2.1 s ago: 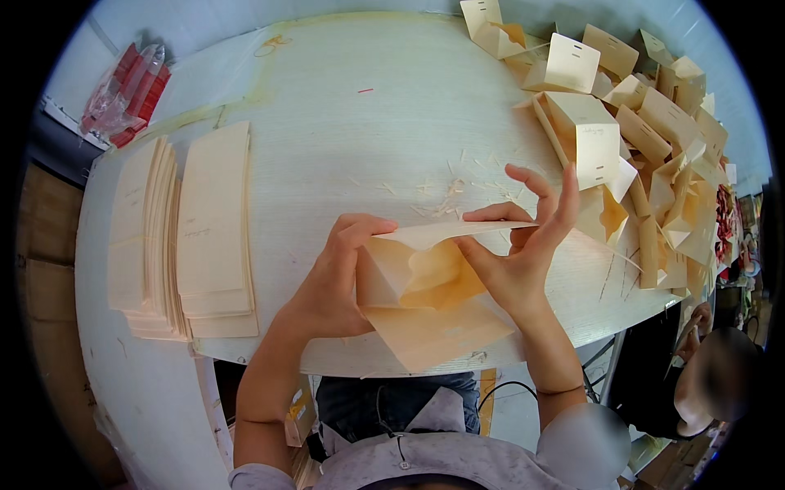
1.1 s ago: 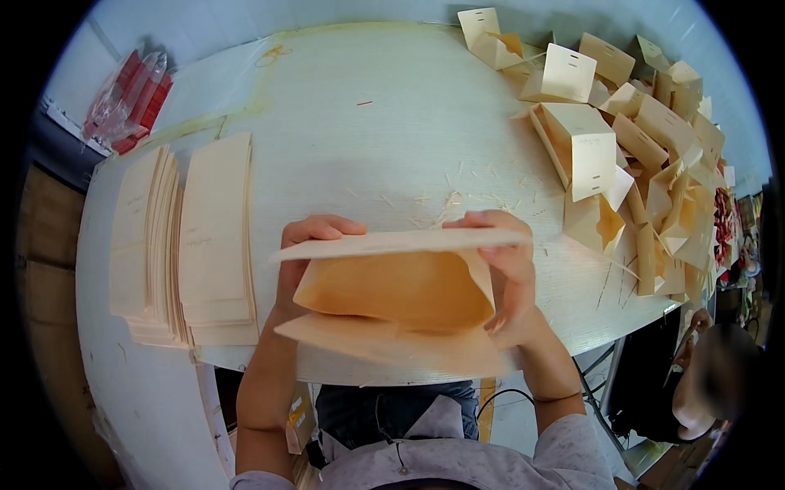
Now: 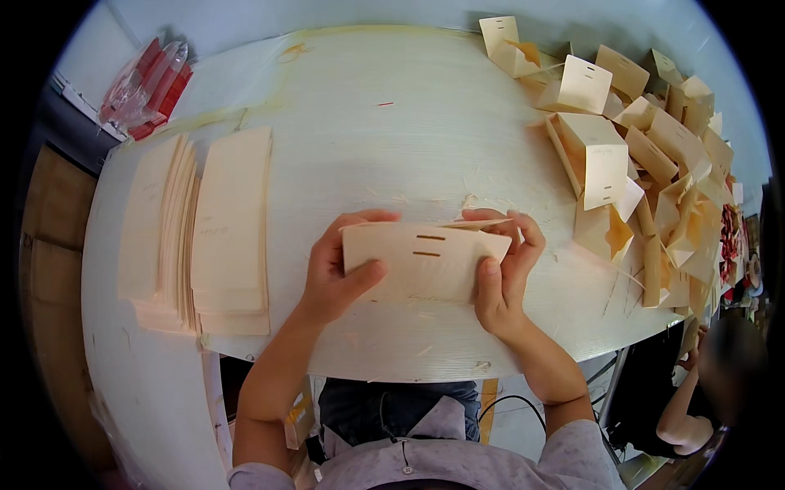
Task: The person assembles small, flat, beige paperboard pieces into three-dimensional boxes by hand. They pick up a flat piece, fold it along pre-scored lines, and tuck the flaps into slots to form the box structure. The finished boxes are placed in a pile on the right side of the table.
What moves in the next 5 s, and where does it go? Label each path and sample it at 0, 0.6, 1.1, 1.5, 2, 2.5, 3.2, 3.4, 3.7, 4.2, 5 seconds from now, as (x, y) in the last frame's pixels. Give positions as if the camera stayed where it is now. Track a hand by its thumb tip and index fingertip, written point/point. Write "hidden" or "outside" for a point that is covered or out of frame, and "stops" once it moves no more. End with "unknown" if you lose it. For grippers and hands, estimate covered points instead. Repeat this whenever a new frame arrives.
folded beige paperboard box: (426, 262) (428, 255) (424, 262) (412, 255) (405, 260) (419, 268) (689, 71) (725, 110) hidden hidden hidden
flat beige slotted box blank: (234, 214) (234, 214) (234, 214) (234, 214) (234, 214) (234, 214) (234, 214) (234, 214) (234, 214) (234, 214) (219, 202)
left hand: (385, 266)/(379, 234) (387, 237)/(383, 224) (376, 234)/(378, 241) (362, 221)/(369, 237) (349, 228)/(362, 238) (375, 243)/(378, 249) (384, 233)/(389, 222) (386, 235)/(387, 219) (362, 233)/(360, 217) (264, 285)/(220, 255) (214, 263)/(203, 244)
right hand: (487, 256)/(481, 220) (490, 223)/(480, 244) (487, 228)/(476, 248) (473, 224)/(463, 247) (458, 234)/(455, 234) (454, 239)/(460, 241) (711, 106)/(720, 105) (714, 116)/(724, 116) (544, 189)/(563, 182) (421, 272)/(419, 267) (435, 265)/(435, 264)

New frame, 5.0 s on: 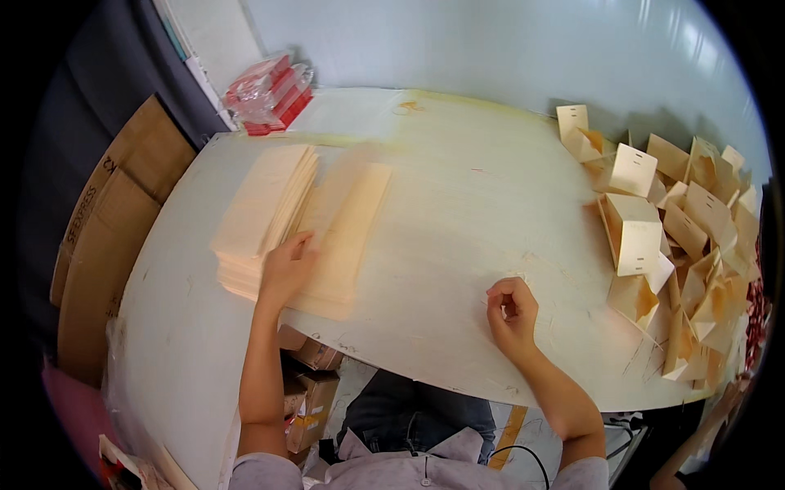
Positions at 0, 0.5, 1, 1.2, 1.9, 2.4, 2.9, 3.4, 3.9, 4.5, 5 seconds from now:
flat beige slotted box blank: (331, 208) (439, 228) (469, 248) (466, 257) (456, 276) (475, 242) (510, 204) (465, 217) (471, 240) (458, 229) (464, 232)
flat beige box blank: (329, 211) (440, 232) (474, 249) (469, 259) (455, 284) (457, 260) (272, 206) stops
left hand: (314, 252)/(306, 236) (323, 217)/(338, 224) (363, 213)/(375, 230) (360, 219)/(369, 223) (370, 279)/(364, 244) (375, 273)/(370, 253) (289, 257)/(295, 253) (447, 258)/(456, 245) (457, 283)/(465, 269) (451, 262)/(456, 251) (457, 267)/(464, 262)
right hand: (492, 299)/(493, 296) (520, 271)/(536, 256) (569, 257)/(548, 257) (562, 265)/(535, 258) (518, 281)/(516, 260) (540, 265)/(542, 251) (570, 259)/(569, 251) (524, 279)/(535, 253) (530, 283)/(559, 254) (539, 276)/(559, 248) (539, 277)/(567, 248)

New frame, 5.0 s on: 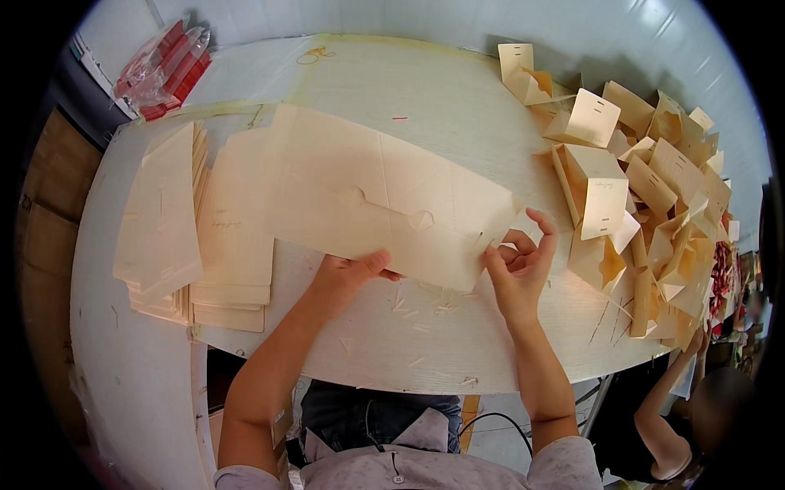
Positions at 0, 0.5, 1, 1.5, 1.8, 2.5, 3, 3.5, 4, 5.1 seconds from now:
flat beige slotted box blank: (389, 203) (354, 181) (470, 207) (422, 179) (432, 199) (403, 204) (395, 206) (394, 202) (390, 199) (381, 195)
left hand: (385, 250)/(393, 240) (350, 237)/(357, 220) (316, 242)/(375, 217) (346, 231)/(369, 225) (358, 231)/(375, 225) (377, 242)/(393, 233) (364, 234)/(385, 226) (357, 234)/(377, 222) (371, 238)/(386, 228) (368, 234)/(379, 221)
right hand: (490, 250)/(524, 213) (519, 235)/(531, 202) (505, 243)/(498, 226) (515, 245)/(505, 227) (546, 223)/(542, 210) (494, 250)/(506, 219) (512, 257)/(508, 227) (500, 246)/(504, 222) (498, 249)/(522, 205) (503, 243)/(507, 236)

